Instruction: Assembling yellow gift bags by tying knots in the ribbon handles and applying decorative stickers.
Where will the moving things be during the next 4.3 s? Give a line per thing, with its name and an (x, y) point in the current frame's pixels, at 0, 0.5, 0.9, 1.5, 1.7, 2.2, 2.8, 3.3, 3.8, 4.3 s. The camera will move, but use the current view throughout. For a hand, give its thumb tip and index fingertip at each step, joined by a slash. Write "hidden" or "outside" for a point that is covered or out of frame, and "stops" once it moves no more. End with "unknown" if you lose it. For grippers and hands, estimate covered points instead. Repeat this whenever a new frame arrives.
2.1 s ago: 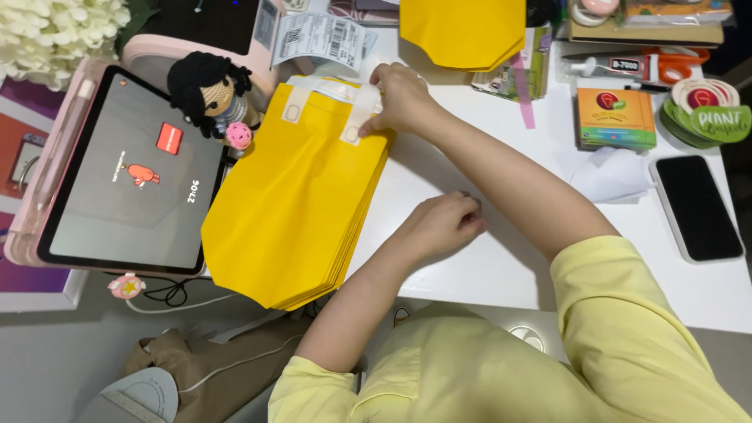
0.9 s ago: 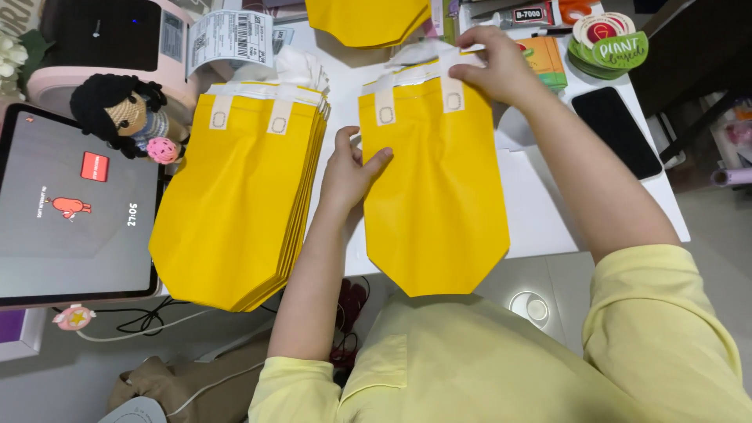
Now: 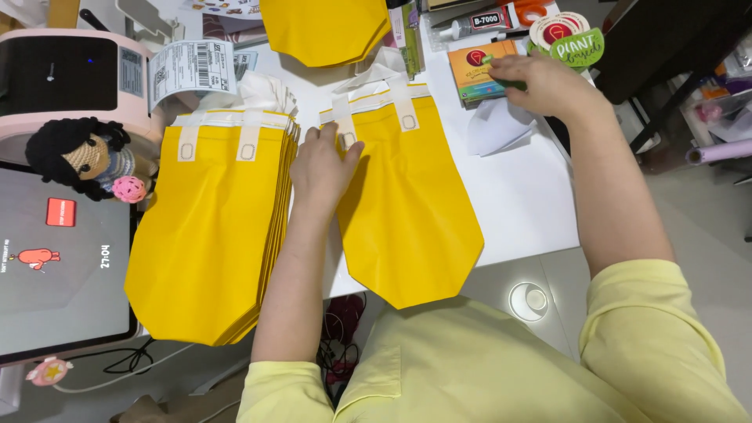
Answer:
square orange logo sticker: (484, 71) (482, 65) (479, 66) (362, 116) (366, 116) (395, 132) (393, 147) stops
left hand: (358, 146)/(335, 128) (364, 131)/(359, 124) (367, 135)/(362, 128) (363, 119)/(342, 85) (371, 121)/(364, 99) (405, 139)/(407, 128) (408, 141)/(409, 137) (409, 142)/(408, 139) (409, 144)/(408, 141) (409, 149)/(409, 141)
right hand: (510, 94)/(492, 70) (508, 86)/(497, 76) (509, 89)/(503, 77) (405, 142)/(405, 148) (409, 159)/(410, 106) (414, 139)/(415, 135) (419, 141)/(416, 142) (416, 144)/(420, 143) (419, 145)/(423, 145) (421, 152)/(423, 153)

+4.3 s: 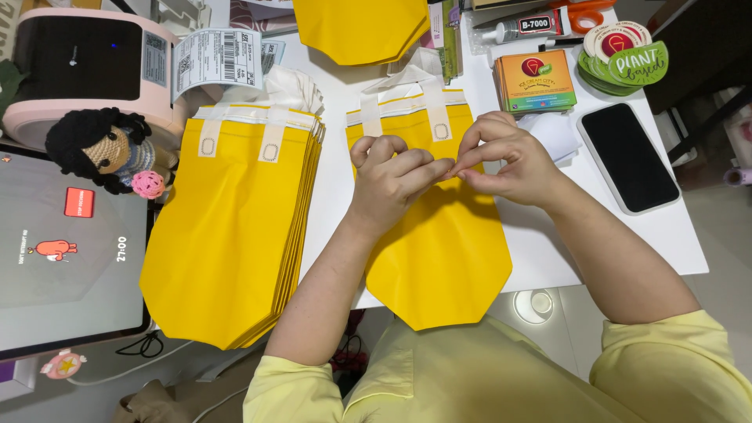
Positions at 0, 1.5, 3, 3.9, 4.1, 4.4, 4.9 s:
square orange logo sticker: (435, 183) (441, 182) (436, 157) (422, 157) (443, 124) (432, 171) (421, 187)
left hand: (446, 171)/(447, 162) (454, 179)/(462, 164) (399, 140)/(405, 125) (402, 152)/(371, 92) (390, 142)/(374, 108) (398, 178)/(394, 152) (394, 195)/(380, 166)
right hand: (457, 172)/(459, 174) (462, 168)/(461, 170) (537, 159)/(542, 154) (453, 128)/(457, 126) (479, 102)/(486, 103) (449, 150)/(451, 147) (433, 180)/(443, 164)

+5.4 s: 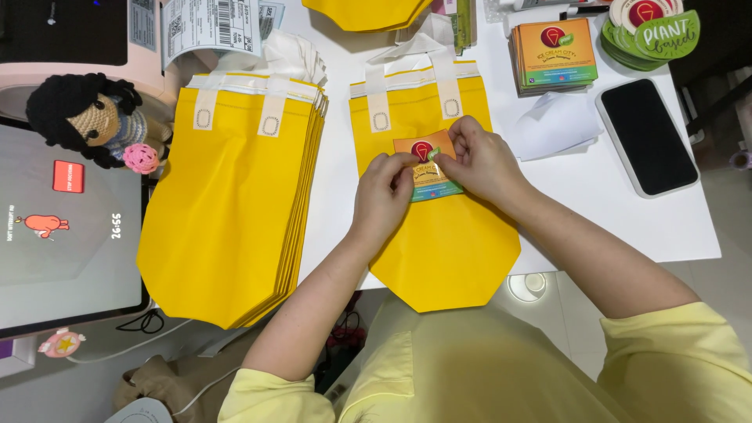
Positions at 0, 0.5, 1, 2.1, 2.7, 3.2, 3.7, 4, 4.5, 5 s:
left hand: (407, 168)/(415, 157) (408, 166)/(416, 160) (409, 170)/(417, 162) (410, 169)/(410, 152) (405, 165)/(394, 141) (422, 174)/(417, 161) (424, 176)/(427, 162) (411, 189)/(428, 162) (414, 187)/(415, 153) (414, 203)/(406, 152)
right hand: (443, 158)/(450, 140) (446, 158)/(452, 142) (446, 160)/(450, 143) (451, 160)/(457, 144) (449, 160)/(457, 142) (443, 173)/(456, 138) (434, 178)/(438, 154) (440, 188)/(438, 156) (442, 186)/(445, 142) (460, 199)/(448, 147)

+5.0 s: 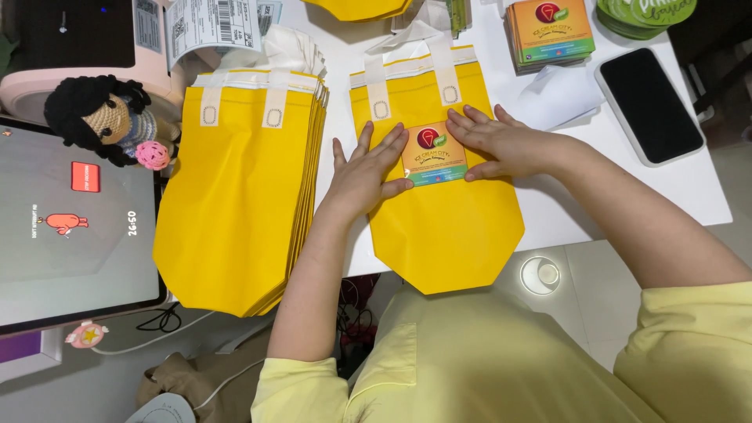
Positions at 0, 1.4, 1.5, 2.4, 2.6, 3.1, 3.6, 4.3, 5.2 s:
yellow gift bag with white handles: (436, 172) (428, 167) (428, 173) (428, 198) (430, 166) (438, 141) (433, 121) (446, 95) outside
square orange logo sticker: (434, 154) (427, 147) (425, 151) (444, 189) (443, 169) (453, 155) (445, 118) (451, 102) outside
left hand: (416, 183)/(405, 134) (392, 170)/(355, 134) (393, 173)/(353, 135) (400, 208)/(403, 161) (393, 204)/(397, 154) (375, 156)/(396, 123) (360, 99)/(387, 70) (408, 149)/(417, 108) (315, 93)/(341, 70)
right hand: (461, 177)/(447, 127) (475, 180)/(496, 132) (474, 176)/(500, 129) (445, 143)/(442, 118) (465, 111)/(463, 89) (489, 96)/(500, 55) (482, 122)/(485, 53) (490, 122)/(507, 34) outside

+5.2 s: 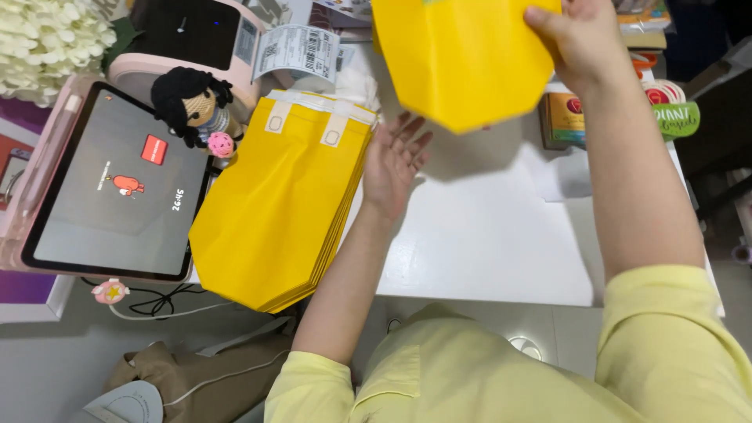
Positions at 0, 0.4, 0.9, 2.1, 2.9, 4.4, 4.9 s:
yellow gift bag with white handles: (461, 24) outside (428, 9) (443, 37) stops
square orange logo sticker: (444, 2) outside outside hidden hidden hidden hidden
yellow gift bag with white handles: (280, 200) (280, 200) (280, 200) (394, 207) (477, 206) (480, 196) (484, 215)
square orange logo sticker: (568, 118) (568, 118) (568, 118) (568, 118) (568, 118) (583, 114) (503, 127)
left hand: (381, 128)/(404, 115) (431, 140)/(434, 135) (433, 141)/(436, 139) (303, 386)/(313, 323) (494, 236)/(487, 199) (456, 201)/(441, 179) (478, 122)/(475, 100)
right hand: (524, 22)/outside outside (446, 4)/outside (458, 159)/(433, 171) (562, 195)/(541, 185) (587, 124)/(578, 113) (497, 177)/(489, 154)

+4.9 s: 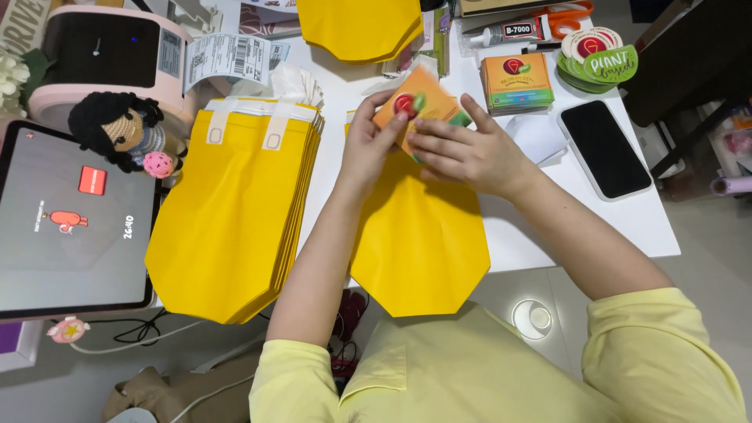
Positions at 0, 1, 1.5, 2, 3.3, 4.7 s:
square orange logo sticker: (423, 114) (424, 162) stops
left hand: (399, 112)/(396, 89) (431, 138)/(428, 139) (433, 146)/(432, 146) (433, 148)/(433, 147) stops
right hand: (423, 166)/(411, 144) (437, 143)/(434, 141) (439, 150)/(435, 148) (438, 154)/(436, 150) (442, 153)/(443, 154) (444, 158)/(443, 160)

